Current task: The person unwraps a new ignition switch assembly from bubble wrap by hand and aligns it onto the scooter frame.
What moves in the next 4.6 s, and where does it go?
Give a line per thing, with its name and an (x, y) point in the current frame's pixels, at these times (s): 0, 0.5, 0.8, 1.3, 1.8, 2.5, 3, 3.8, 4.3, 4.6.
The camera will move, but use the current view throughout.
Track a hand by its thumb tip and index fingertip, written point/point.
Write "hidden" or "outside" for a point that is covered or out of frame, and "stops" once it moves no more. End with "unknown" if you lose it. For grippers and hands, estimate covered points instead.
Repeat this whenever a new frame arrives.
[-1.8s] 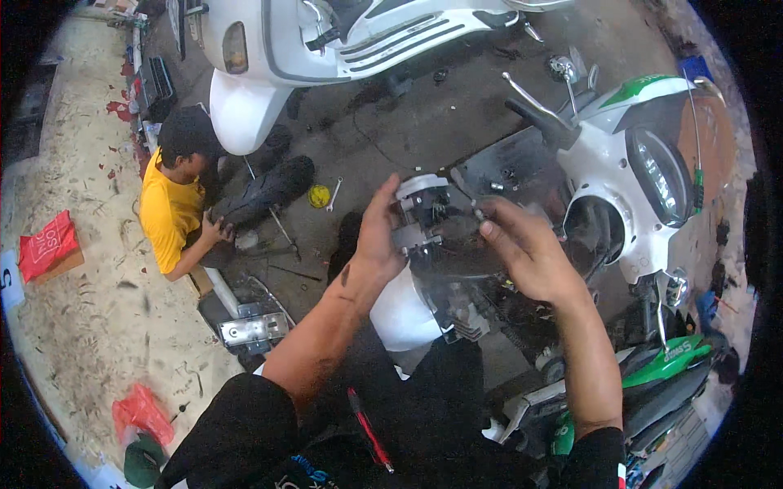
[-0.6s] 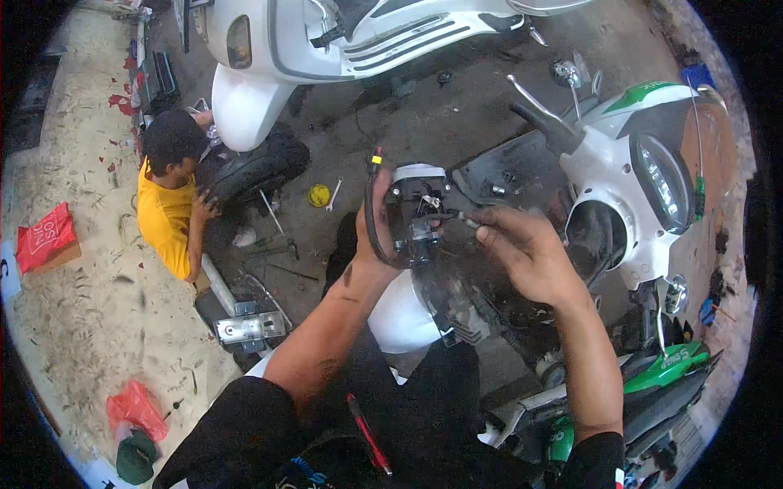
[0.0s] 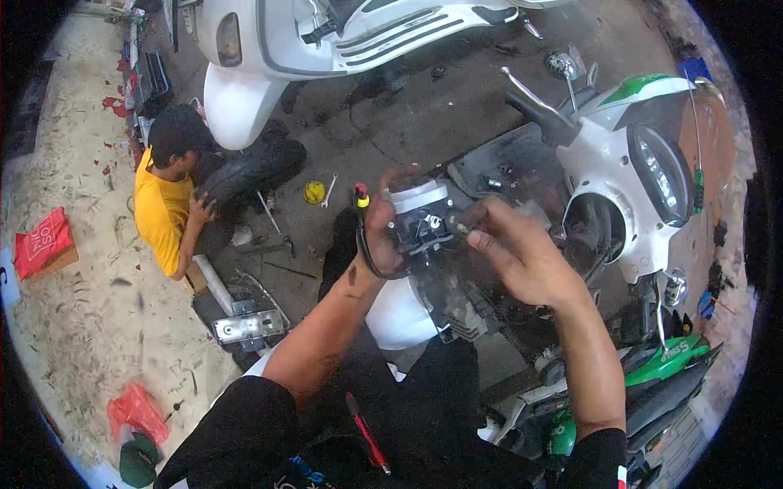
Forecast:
silver and black ignition switch assembly: (420, 215) (425, 212) (423, 212) (428, 212) (435, 213) (433, 208) (436, 206) (441, 207) (443, 211) (446, 214)
black control cable with metal tip: (460, 226) (463, 217) (476, 205) (462, 225) (467, 227) (464, 219) (468, 217) (467, 212) (471, 223) (471, 229)
left hand: (379, 199)/(414, 165) (383, 199)/(420, 162) (381, 196)/(416, 161) (399, 208)/(426, 162) (408, 208)/(435, 162) (404, 204)/(429, 157) (399, 197)/(429, 156) (406, 196)/(434, 156) (414, 204)/(438, 158) (415, 211)/(442, 163)
right hand: (476, 234)/(475, 220) (471, 226)/(476, 206) (488, 211)/(492, 202) (471, 230)/(472, 226) (473, 231)/(482, 228) (472, 222)/(490, 221) (476, 224)/(485, 206) (476, 217)/(477, 209) (477, 222)/(480, 217) (477, 231)/(484, 225)

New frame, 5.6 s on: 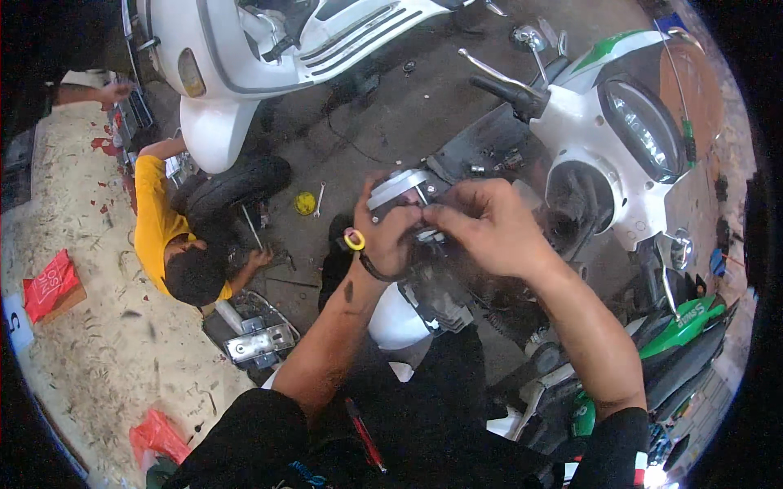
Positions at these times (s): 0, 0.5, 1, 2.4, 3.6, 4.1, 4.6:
silver and black ignition switch assembly: (403, 199) (389, 202) (396, 216) (388, 206) (396, 177) (406, 166) (398, 172)
black control cable with metal tip: (426, 205) (421, 214) (419, 227) (426, 221) hidden hidden hidden
left hand: (416, 203)/(401, 166) (399, 210)/(384, 162) (400, 234)/(405, 189) (403, 215)/(379, 169) (412, 172)/(387, 154) (411, 153)/(391, 138) (401, 160)/(386, 135)
right hand: (436, 209)/(444, 211) (436, 215)/(436, 208) (434, 226)/(439, 213) (439, 228)/(448, 217) (438, 191)/(444, 182) (437, 203)/(441, 184) (441, 196)/(450, 177)

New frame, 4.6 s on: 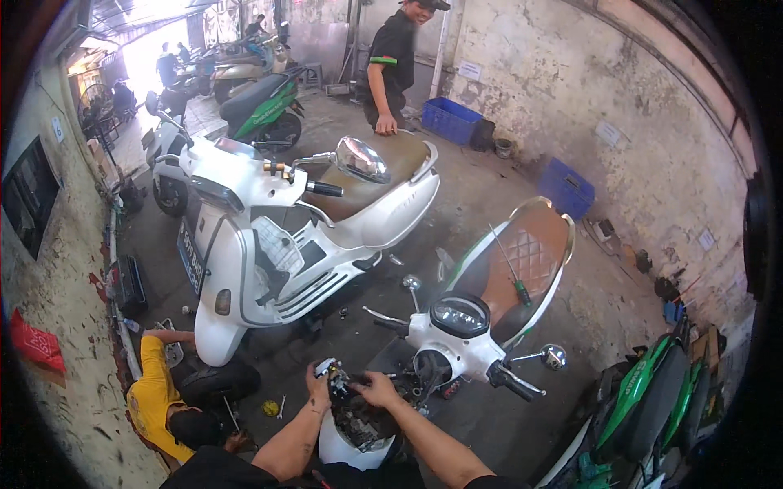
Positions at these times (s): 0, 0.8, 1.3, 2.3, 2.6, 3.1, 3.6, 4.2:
silver and black ignition switch assembly: (332, 374) (330, 376) (332, 374) (321, 384) (327, 379) (322, 382) (345, 377) (354, 365)
left hand: (332, 368)/(324, 356) (332, 372)/(320, 358) (340, 371)/(327, 358) (326, 379)/(315, 367) (323, 374)/(319, 366) (316, 373)/(319, 363) (326, 367)/(338, 356) (341, 352)/(346, 350)
right hand: (353, 382)/(359, 374) (349, 403)/(355, 387) (334, 392)/(343, 385) (339, 431)/(342, 430) (352, 431)/(359, 426) (402, 413)/(408, 395) (405, 370)/(410, 357) (388, 382)/(392, 368)

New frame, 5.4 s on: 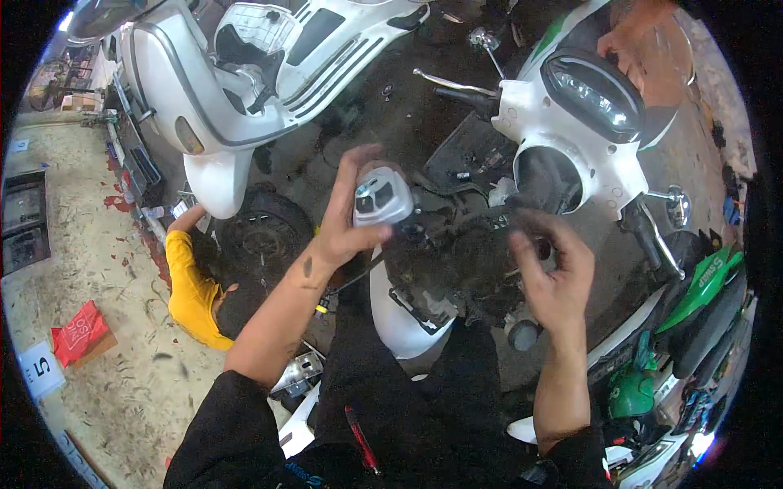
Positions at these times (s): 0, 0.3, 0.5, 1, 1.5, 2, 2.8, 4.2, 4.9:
silver and black ignition switch assembly: (385, 203) (406, 222) (422, 232) (439, 188) (435, 190) (412, 184) (392, 203) (415, 194) (404, 210)
left hand: (393, 232)/(380, 144) (409, 251)/(421, 156) (416, 271)/(453, 182) (416, 177)/(427, 155) (413, 176)/(421, 156) (377, 175)/(406, 156) (341, 190)/(380, 164) (384, 185)/(408, 145) (371, 182)/(400, 169)
right hand: (522, 237)/(526, 217) (500, 237)/(508, 209) (475, 256)/(473, 181) (461, 181)/(468, 158) (469, 186)/(468, 161) (463, 186)/(457, 158) (460, 212)/(449, 186) (448, 243)/(452, 203) (444, 259)/(449, 217)

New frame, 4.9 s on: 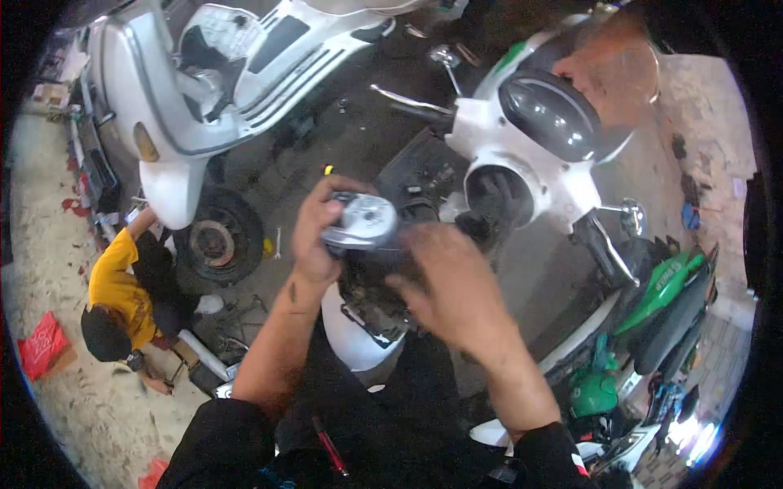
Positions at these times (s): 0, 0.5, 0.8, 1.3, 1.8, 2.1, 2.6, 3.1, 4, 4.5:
silver and black ignition switch assembly: (365, 227) (351, 211) (327, 195) (322, 205) (355, 212) (386, 219) (424, 244) (421, 238) (422, 235) (425, 251)
left hand: (333, 199)/(362, 186) (321, 176)/(347, 170) (301, 172)/(305, 174) (295, 198)/(303, 179) (322, 209)/(354, 164) (385, 226)/(390, 164) (439, 271)/(427, 193) (442, 249)/(421, 197) (437, 267)/(422, 182) (443, 270)/(408, 197)
right hand: (402, 276)/(408, 235) (417, 395)/(423, 357) (393, 397)/(395, 373) (371, 346)/(372, 326) (393, 346)/(398, 325) (394, 373)/(398, 346) (433, 398)/(438, 368) (436, 385)/(444, 354) (447, 365)/(453, 337) (446, 368)/(448, 346)

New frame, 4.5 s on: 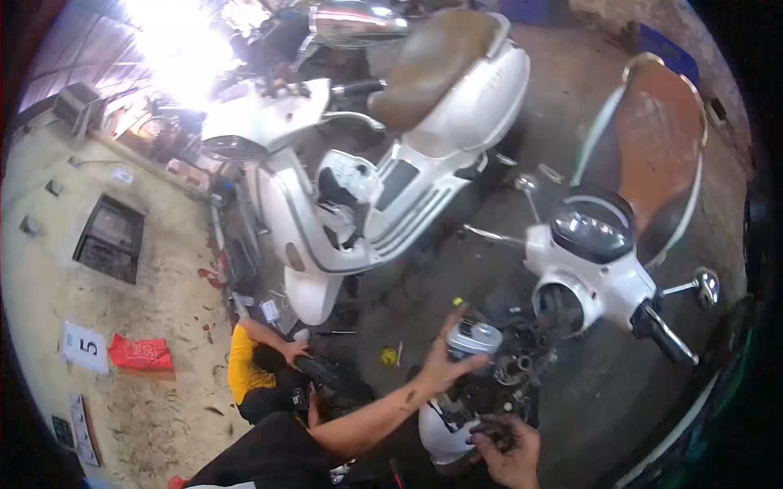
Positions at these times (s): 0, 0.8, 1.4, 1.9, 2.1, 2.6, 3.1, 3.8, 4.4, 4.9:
silver and black ignition switch assembly: (473, 342) (398, 320) (376, 316) (395, 321) (423, 331) (446, 340) (438, 333) (433, 331) (465, 330) (466, 331)
left hand: (487, 356)/(462, 303) (399, 332)/(401, 313) (365, 332)/(378, 310) (393, 343)/(395, 319) (417, 344)/(412, 318) (453, 352)/(426, 311) (445, 345)/(418, 308) (434, 344)/(416, 307) (470, 342)/(449, 299) (473, 346)/(450, 304)
right hand: (475, 431)/(483, 416) (548, 369)/(550, 369) (538, 348)/(547, 345) (560, 352)/(565, 350) (569, 376)/(563, 361) (632, 146)/(636, 136) (562, 354)/(567, 342) (507, 337)/(506, 330) (506, 350)/(513, 341) (507, 351)/(520, 342)

